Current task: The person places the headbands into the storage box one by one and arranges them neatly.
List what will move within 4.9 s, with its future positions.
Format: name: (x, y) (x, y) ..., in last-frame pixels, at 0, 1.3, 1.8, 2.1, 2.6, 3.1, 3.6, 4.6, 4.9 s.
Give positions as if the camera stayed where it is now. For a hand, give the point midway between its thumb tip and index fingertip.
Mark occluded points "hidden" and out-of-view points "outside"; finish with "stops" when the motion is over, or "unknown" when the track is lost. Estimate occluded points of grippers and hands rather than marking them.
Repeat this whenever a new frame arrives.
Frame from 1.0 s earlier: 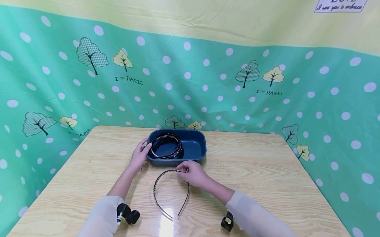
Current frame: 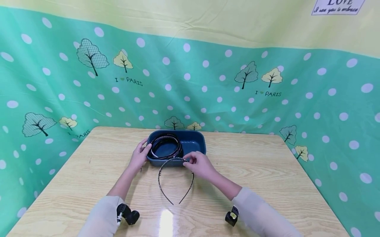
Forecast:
thin black toothed headband: (174, 159) (179, 144) (180, 139) (182, 136) (183, 133) (182, 130) (182, 126) (180, 123) (179, 124)
right hand: (181, 163) (189, 150) (189, 147) (191, 144) (192, 141) (192, 138) (192, 135) (190, 132) (189, 133)

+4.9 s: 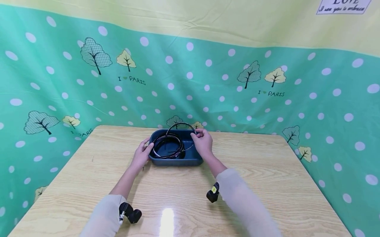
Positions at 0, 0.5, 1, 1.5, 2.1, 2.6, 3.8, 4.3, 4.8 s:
thin black toothed headband: (181, 123) (175, 123) (171, 126) (169, 128) stops
right hand: (191, 132) (184, 132) (181, 133) (178, 135) stops

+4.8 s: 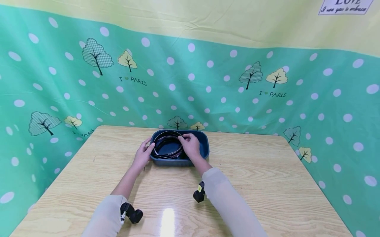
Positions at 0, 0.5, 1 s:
right hand: (178, 137) (183, 135) (191, 133)

